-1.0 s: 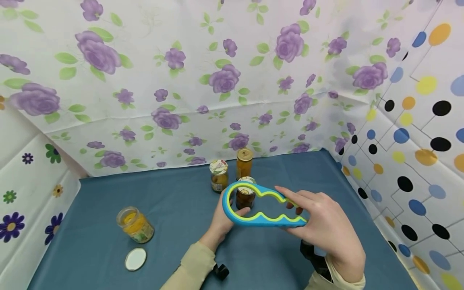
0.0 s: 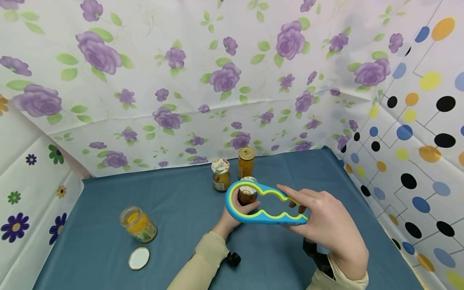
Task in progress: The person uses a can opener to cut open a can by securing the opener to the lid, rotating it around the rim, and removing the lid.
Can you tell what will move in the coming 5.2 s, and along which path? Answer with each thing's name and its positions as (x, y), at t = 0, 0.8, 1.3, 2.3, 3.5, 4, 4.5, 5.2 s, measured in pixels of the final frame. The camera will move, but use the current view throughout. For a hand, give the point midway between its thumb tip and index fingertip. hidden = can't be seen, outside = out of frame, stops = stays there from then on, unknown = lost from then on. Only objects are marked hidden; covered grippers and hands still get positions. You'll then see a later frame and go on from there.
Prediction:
blue and green jar opener: (265, 205) (263, 206) (262, 208) (260, 208) (244, 218) stops
glass jar of dark brown food: (247, 197) (247, 198) (246, 196) (236, 208) (246, 231) (245, 232) (242, 230) (242, 229)
white printed jar lid: (248, 185) (248, 185) (248, 185) (236, 194) (249, 218) (248, 219) (246, 218) (244, 216)
left hand: (254, 191) (254, 194) (254, 195) (243, 201) (255, 219) (253, 221) stops
right hand: (277, 205) (276, 206) (275, 207) (274, 207) (257, 215) stops

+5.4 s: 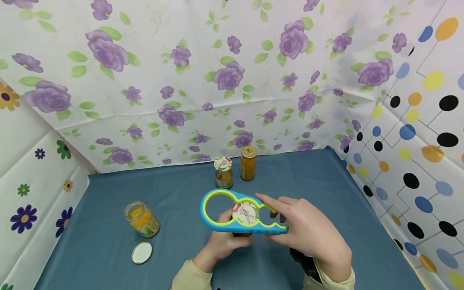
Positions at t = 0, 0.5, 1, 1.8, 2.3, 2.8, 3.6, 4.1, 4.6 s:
blue and green jar opener: (243, 213) (244, 221) (243, 222) (242, 226) (240, 225) (240, 222) stops
glass jar of dark brown food: (242, 226) (242, 228) (240, 229) (237, 230) (235, 226) (233, 223) (216, 218) (190, 204) (188, 204)
white printed jar lid: (245, 213) (246, 221) (245, 222) (245, 225) (244, 224) (244, 222) stops
left hand: (252, 221) (254, 230) (253, 230) (251, 234) (250, 228) (247, 226) (226, 216) (201, 202) (196, 200)

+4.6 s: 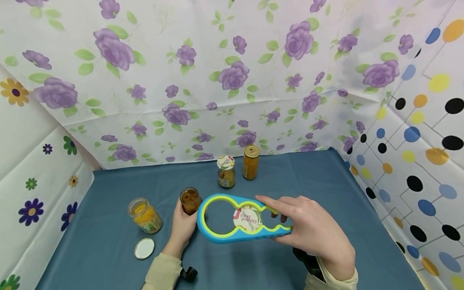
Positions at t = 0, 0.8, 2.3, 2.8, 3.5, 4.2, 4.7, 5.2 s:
blue and green jar opener: (244, 218) (243, 218) (243, 214) (242, 215) (238, 219) (232, 229) (230, 231) (231, 234)
white printed jar lid: (247, 218) (246, 218) (248, 215) (246, 216) (242, 220) (235, 227) (234, 229) (235, 232)
left hand: (198, 198) (193, 194) (170, 190) (188, 195) (225, 205) (232, 212) (230, 215) (231, 218)
right hand: (260, 216) (260, 216) (261, 212) (260, 213) (256, 215) (251, 220) (249, 223) (249, 225)

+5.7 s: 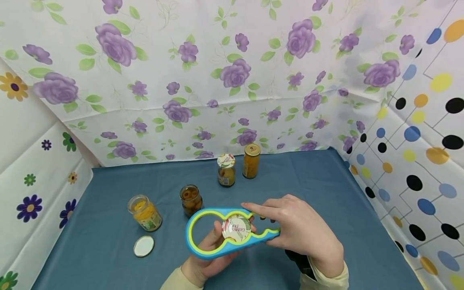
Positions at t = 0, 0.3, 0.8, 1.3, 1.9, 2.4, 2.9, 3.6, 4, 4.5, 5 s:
blue and green jar opener: (232, 231) (231, 229) (233, 230) (234, 228) (236, 225) (239, 221) stops
white printed jar lid: (236, 229) (235, 228) (236, 229) (237, 227) (236, 224) (229, 221) (220, 221) (207, 228) (199, 234) stops
left hand: (232, 215) (231, 214) (233, 214) (235, 215) (234, 212) (231, 213) (224, 215) (211, 230) (204, 234) (199, 235) (199, 235)

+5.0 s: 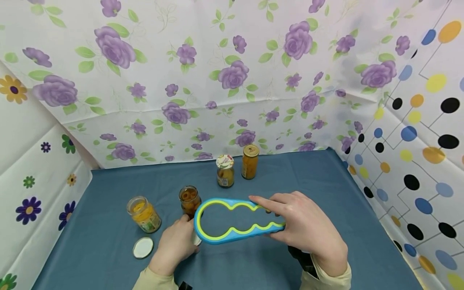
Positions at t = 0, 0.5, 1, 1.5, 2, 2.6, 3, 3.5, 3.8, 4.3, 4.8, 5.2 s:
blue and green jar opener: (238, 220) (239, 219) (240, 218) (242, 216) (254, 205) (267, 187) (277, 177) (278, 176) (277, 175) (274, 177) (269, 179) (257, 188)
glass jar of yellowish food: (225, 175) (225, 175) (225, 175) (225, 175) (225, 175) (225, 175) (226, 172) (226, 172) (227, 172) (226, 177) (239, 189) (228, 208)
white printed jar lid: (225, 161) (225, 161) (225, 161) (225, 161) (225, 161) (225, 161) (225, 161) (225, 162) (225, 163) (223, 167) (243, 177) (230, 193)
left hand: (198, 236) (198, 235) (199, 232) (204, 226) (223, 211) (222, 174) (224, 169) (225, 169) (226, 170) (227, 172) (245, 183) (237, 200)
right hand: (255, 215) (256, 214) (257, 214) (259, 213) (270, 205) (282, 194) (291, 186) (292, 185) (291, 184) (289, 185) (284, 187) (272, 193)

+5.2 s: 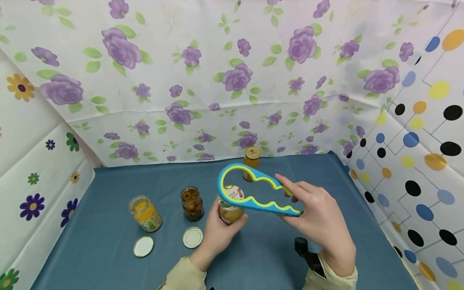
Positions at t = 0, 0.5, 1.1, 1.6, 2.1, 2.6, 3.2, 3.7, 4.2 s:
blue and green jar opener: (258, 190) (252, 195) (250, 197) (242, 208) (241, 211) (240, 210) (239, 212) (241, 216) (241, 221)
glass jar of yellowish food: (230, 209) (224, 208) (228, 212) (238, 221) (241, 223) (238, 223) stops
white printed jar lid: (232, 194) (225, 193) (228, 199) (240, 209) (243, 210) (240, 209) (241, 211) (241, 215) (243, 219)
left hand: (238, 202) (230, 202) (233, 203) (243, 213) (246, 216) (244, 214) (244, 215) (244, 217) (246, 219)
right hand: (274, 196) (267, 200) (266, 200) (257, 208) (252, 210) (255, 209) (259, 210) (259, 211) (261, 214)

